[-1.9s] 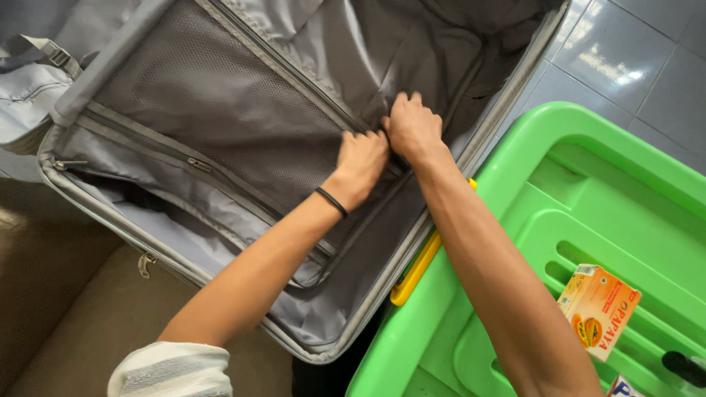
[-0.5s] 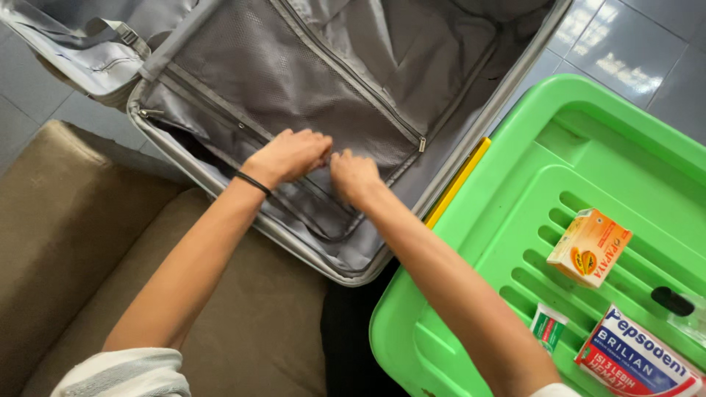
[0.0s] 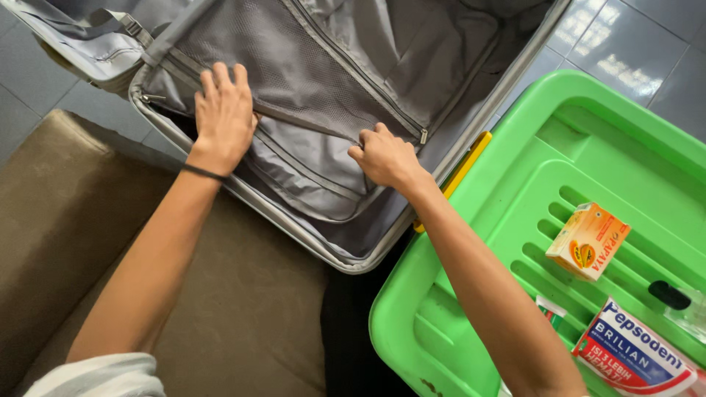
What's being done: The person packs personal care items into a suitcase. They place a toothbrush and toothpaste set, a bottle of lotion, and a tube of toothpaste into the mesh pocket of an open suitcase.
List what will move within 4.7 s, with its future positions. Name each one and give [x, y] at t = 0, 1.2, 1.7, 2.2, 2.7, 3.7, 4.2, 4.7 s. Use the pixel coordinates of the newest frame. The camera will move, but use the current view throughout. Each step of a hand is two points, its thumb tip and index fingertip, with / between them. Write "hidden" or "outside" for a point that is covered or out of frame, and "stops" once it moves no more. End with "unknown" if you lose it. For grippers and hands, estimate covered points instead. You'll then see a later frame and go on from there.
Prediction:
Pepsodent toothbrush pack: [651, 360] [651, 360] [651, 360] [651, 360] [651, 360] [591, 367] [603, 377] [628, 381]
left hand: [251, 115]/[240, 79] [170, 42]/[175, 42] [300, 166]/[298, 143] [350, 180]/[350, 168] [545, 323]/[555, 308] outside outside outside
right hand: [351, 150]/[365, 146] [360, 183]/[363, 169] [357, 181]/[372, 170] [366, 181]/[377, 169] [557, 328]/[565, 304] outside outside outside

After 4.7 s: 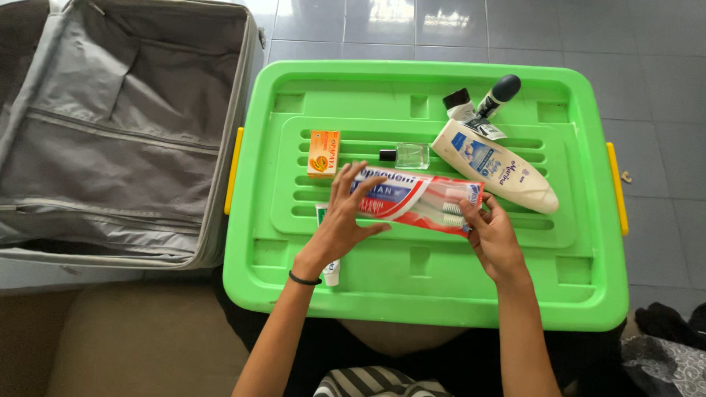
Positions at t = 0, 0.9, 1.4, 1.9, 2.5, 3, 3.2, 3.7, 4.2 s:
Pepsodent toothbrush pack: [416, 200] [299, 170] [168, 189] [98, 215] [111, 223] [132, 229] [140, 232] [124, 223] [154, 191]
gray zippered mesh suitcase pocket: [116, 171] [116, 171] [116, 171] [89, 185] [113, 184] [93, 181] [83, 178] stops
left hand: [386, 229]/[383, 178] [284, 195]/[279, 179] [149, 211]/[151, 201] [87, 227]/[62, 223] [90, 231]/[50, 219] [92, 229]/[93, 232] [89, 231]/[99, 235] [94, 219]/[95, 219] [146, 207]/[149, 202]
right hand: [463, 202]/[464, 192] [327, 181]/[332, 166] [183, 193]/[189, 184] [148, 214]/[152, 206] [176, 224]/[180, 208] [148, 196]/[162, 189] [141, 183]/[156, 178] [148, 189]/[159, 180] [155, 200]/[166, 192]

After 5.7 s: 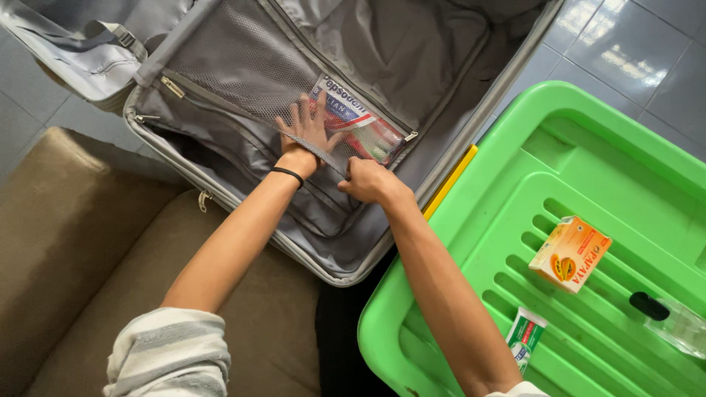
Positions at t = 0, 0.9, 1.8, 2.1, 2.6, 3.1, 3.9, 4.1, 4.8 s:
left hand: [341, 137]/[321, 90] [335, 144]/[345, 101] [337, 135]/[330, 91] [333, 149]/[316, 100] [314, 165]/[298, 142] [314, 180]/[306, 137] [425, 210]/[441, 179] [504, 267]/[531, 244] outside
right hand: [339, 187]/[351, 175] [357, 177]/[364, 138] [350, 179]/[368, 153] [357, 192]/[361, 175] [353, 199]/[353, 190] [355, 204]/[353, 197] [431, 231]/[429, 203] [520, 292]/[516, 262] outside

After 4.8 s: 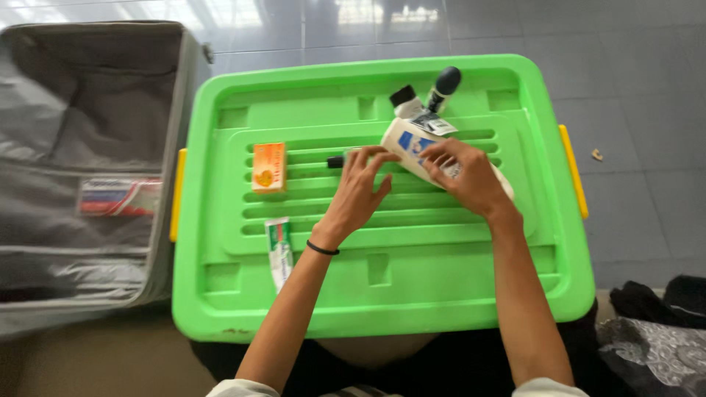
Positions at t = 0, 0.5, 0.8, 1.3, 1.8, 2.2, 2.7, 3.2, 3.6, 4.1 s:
white Marina lotion bottle: [447, 162] [443, 173] [441, 170] [442, 170] [440, 167] [436, 169] [426, 155] [449, 155] [457, 161] [439, 124]
left hand: [389, 178]/[394, 157] [410, 164]/[398, 130] [408, 166]/[397, 131] [409, 169]/[395, 129] [414, 166]/[395, 124] [413, 170]/[404, 130] [397, 154]/[385, 133] [408, 176]/[402, 142] [425, 202]/[423, 169] [421, 178]/[417, 147]
right hand: [425, 170]/[424, 159] [450, 162]/[469, 153] [455, 158]/[470, 152] [456, 161]/[472, 152] [458, 160]/[470, 146] [458, 164]/[469, 144] [499, 133]/[505, 119] [519, 133]/[513, 116] [499, 139]/[495, 121] [439, 166]/[450, 131]

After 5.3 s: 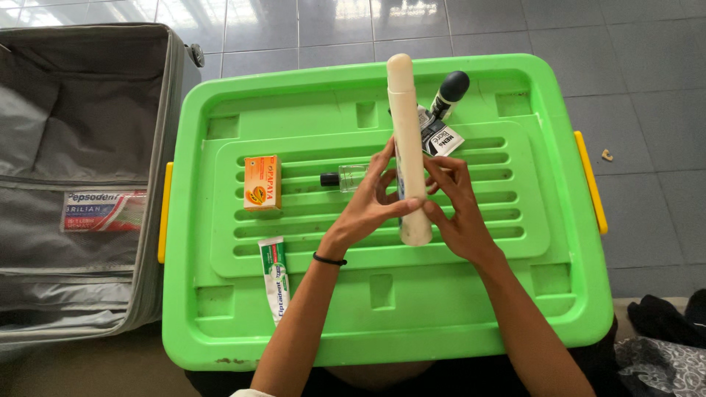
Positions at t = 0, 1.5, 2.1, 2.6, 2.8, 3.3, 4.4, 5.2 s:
white Marina lotion bottle: [407, 149] [43, 246] outside outside outside outside [59, 230] [74, 216]
gray zippered mesh suitcase pocket: [62, 227] [62, 227] [62, 227] [62, 227] [70, 231] [40, 229] [21, 229] [23, 231]
left hand: [416, 204]/[394, 139] [84, 251]/[25, 225] outside outside outside outside [88, 244]/[68, 242] [95, 226]/[101, 226]
right hand: [419, 204]/[423, 159] [111, 220]/[111, 190] [50, 257]/[59, 261] [132, 262]/[125, 253] [129, 260]/[123, 250] [88, 229]/[94, 218] [75, 251]/[81, 235] [114, 266]/[115, 245]

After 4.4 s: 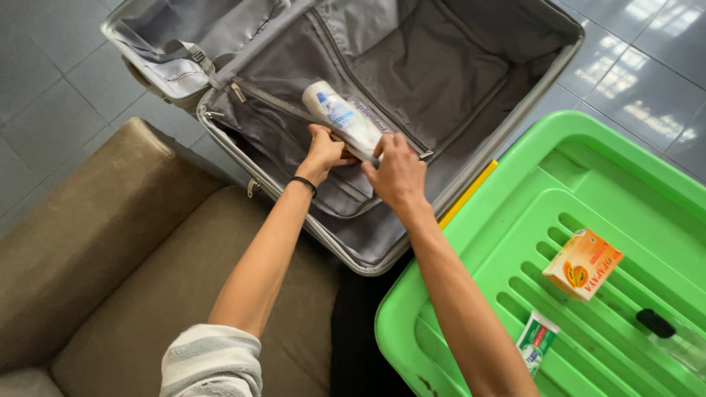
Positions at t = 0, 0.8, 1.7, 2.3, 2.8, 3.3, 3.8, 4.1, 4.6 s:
white Marina lotion bottle: [349, 122] [369, 123] stops
left hand: [342, 144]/[328, 126] [363, 137]/[358, 135] [331, 180]/[322, 178] [353, 140]/[339, 73] [353, 144]/[341, 81] stops
right hand: [365, 163]/[380, 154] [358, 188]/[368, 170] [354, 204]/[364, 184] [407, 174]/[419, 143] [412, 174]/[420, 152] [405, 162]/[421, 158] [406, 172]/[419, 169] [408, 172]/[417, 169] [403, 179]/[403, 180]

